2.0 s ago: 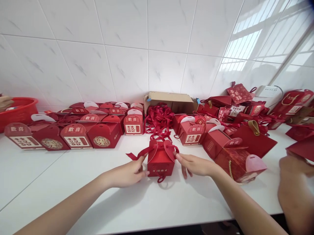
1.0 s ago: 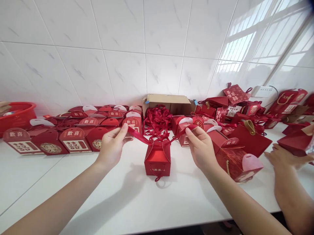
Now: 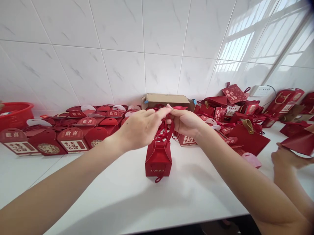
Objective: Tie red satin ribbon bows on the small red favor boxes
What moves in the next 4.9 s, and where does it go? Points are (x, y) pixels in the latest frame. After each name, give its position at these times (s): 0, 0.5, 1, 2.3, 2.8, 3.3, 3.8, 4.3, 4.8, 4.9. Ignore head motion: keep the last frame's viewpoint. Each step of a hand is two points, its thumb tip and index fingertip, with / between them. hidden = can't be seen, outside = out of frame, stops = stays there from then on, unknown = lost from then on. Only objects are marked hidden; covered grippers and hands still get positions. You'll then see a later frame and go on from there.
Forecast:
red satin ribbon: (164, 127) (165, 121) (163, 122) (161, 150) (165, 143) (165, 144) (160, 147) (161, 147) (163, 147) (163, 141)
left hand: (158, 124)/(167, 111) (160, 134)/(159, 128) (154, 117)/(161, 127) (154, 154)/(157, 145) (163, 144)/(162, 135) (160, 139)/(155, 120) (153, 141)/(152, 141) (150, 144)/(145, 152) (171, 133)/(167, 140) (171, 131)/(172, 130)
right hand: (164, 105)/(162, 111) (169, 107)/(163, 114) (165, 121)/(162, 128) (166, 153)/(173, 156) (173, 142)/(174, 150) (166, 148)/(165, 142) (160, 149)/(159, 150) (160, 145)/(159, 147) (158, 151)/(161, 155) (158, 148)/(161, 155)

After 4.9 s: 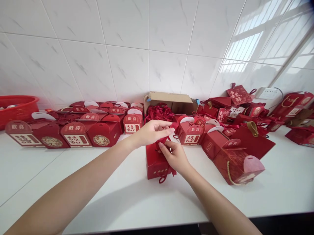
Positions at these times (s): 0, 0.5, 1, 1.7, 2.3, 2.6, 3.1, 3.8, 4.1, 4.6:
small red favor box with gold emblem: (157, 162) (158, 163) (158, 165) (158, 165) (154, 168) (154, 180) stops
red satin ribbon: (165, 140) (161, 142) (159, 143) (159, 143) (161, 150) (160, 162) (157, 163) (152, 166) (154, 166) (160, 163)
left hand: (173, 130)/(174, 129) (159, 142)/(157, 143) (159, 147)/(158, 144) (156, 145)/(157, 144) (158, 150)/(157, 150) (155, 159)/(156, 160) (151, 159)/(154, 162) (149, 158)/(147, 167) (151, 151)/(155, 157) unknown
right hand: (160, 146)/(162, 154) (161, 143)/(161, 146) (163, 144)/(163, 142) (161, 146)/(159, 151) (163, 147)/(158, 152) (168, 168)/(164, 161) (165, 160)/(155, 157) (166, 166)/(149, 168) (166, 168)/(151, 171) (168, 156)/(166, 157)

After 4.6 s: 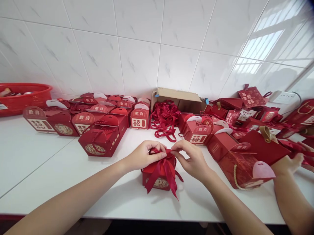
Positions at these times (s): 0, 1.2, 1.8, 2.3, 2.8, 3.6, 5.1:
small red favor box with gold emblem: (158, 174) (159, 174) (159, 175) (159, 175) (164, 169) hidden hidden
red satin ribbon: (167, 158) (164, 159) (164, 161) (161, 164) (166, 152) hidden hidden
small red favor box with double-happiness panel: (197, 133) (197, 133) (197, 133) (197, 133) (197, 133) (197, 133) (162, 152)
right hand: (175, 152)/(173, 153) (176, 151)/(174, 153) (176, 150)/(174, 152) (176, 153)/(172, 145) (170, 149)/(170, 152) (302, 54)/(283, 56) (168, 127)/(168, 128)

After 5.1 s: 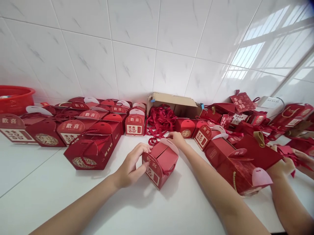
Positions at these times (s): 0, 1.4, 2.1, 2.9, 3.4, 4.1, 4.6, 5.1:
small red favor box with double-happiness panel: (160, 163) (174, 159) (168, 156) (164, 162) (163, 159) (157, 156) (156, 157) (157, 152)
red satin ribbon: hidden (199, 126) (186, 143) (178, 136) (192, 152) (180, 166) (179, 166) (176, 156)
left hand: (148, 162)/(149, 159) (174, 184)/(160, 183) (169, 123)/(169, 134) (175, 145)/(173, 150) (157, 171)/(160, 162) (159, 147)/(159, 150) (163, 144)/(161, 151) (160, 136)/(156, 129)
right hand: (165, 134)/(165, 134) (217, 100)/(212, 108) (192, 124)/(194, 112) (195, 116)/(192, 108) (210, 106)/(210, 103) (171, 145)/(163, 134) (167, 145)/(163, 135) (174, 130)/(172, 131)

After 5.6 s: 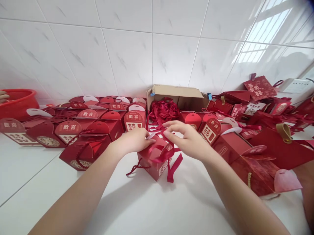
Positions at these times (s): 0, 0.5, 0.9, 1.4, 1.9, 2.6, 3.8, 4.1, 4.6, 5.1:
small red favor box with double-happiness panel: (156, 157) (159, 163) (160, 164) (162, 166) (161, 175) (163, 191) stops
red satin ribbon: (168, 155) (173, 162) (173, 163) (163, 147) (168, 154) (162, 156) (164, 167) (164, 169) (164, 171) (167, 135)
left hand: (157, 141)/(145, 145) (159, 143)/(147, 147) (153, 144)/(156, 136) (122, 118)/(121, 120) (158, 142)/(155, 151) unknown
right hand: (165, 132)/(167, 141) (157, 138)/(155, 144) (157, 139)/(156, 147) (173, 127)/(173, 129) (178, 169)/(177, 168) (185, 175)/(181, 160) (217, 129)/(216, 130) (209, 109)/(204, 109) (208, 101)/(205, 101) (186, 130)/(172, 130)

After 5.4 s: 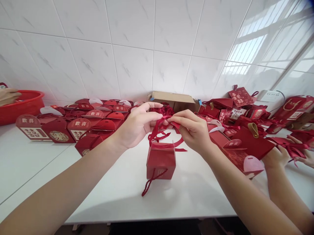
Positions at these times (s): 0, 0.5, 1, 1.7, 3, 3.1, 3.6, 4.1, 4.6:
red satin ribbon: (163, 123) (161, 152) (162, 151) (161, 155) (161, 149) (161, 150) (156, 148) (164, 148) (164, 148)
left hand: (163, 115)/(164, 105) (118, 151)/(129, 140) (156, 151)/(149, 148) (154, 156)/(141, 154) (153, 148)/(151, 144) (151, 147)/(147, 148) (156, 144)/(147, 154) (160, 148)/(157, 146) (160, 153)/(156, 155)
right hand: (177, 123)/(166, 122) (205, 159)/(209, 168) (174, 151)/(176, 155) (177, 152)/(182, 160) (164, 151)/(161, 153) (164, 151)/(160, 153) (159, 152)/(154, 152) (161, 147)/(157, 155) (160, 146)/(163, 152)

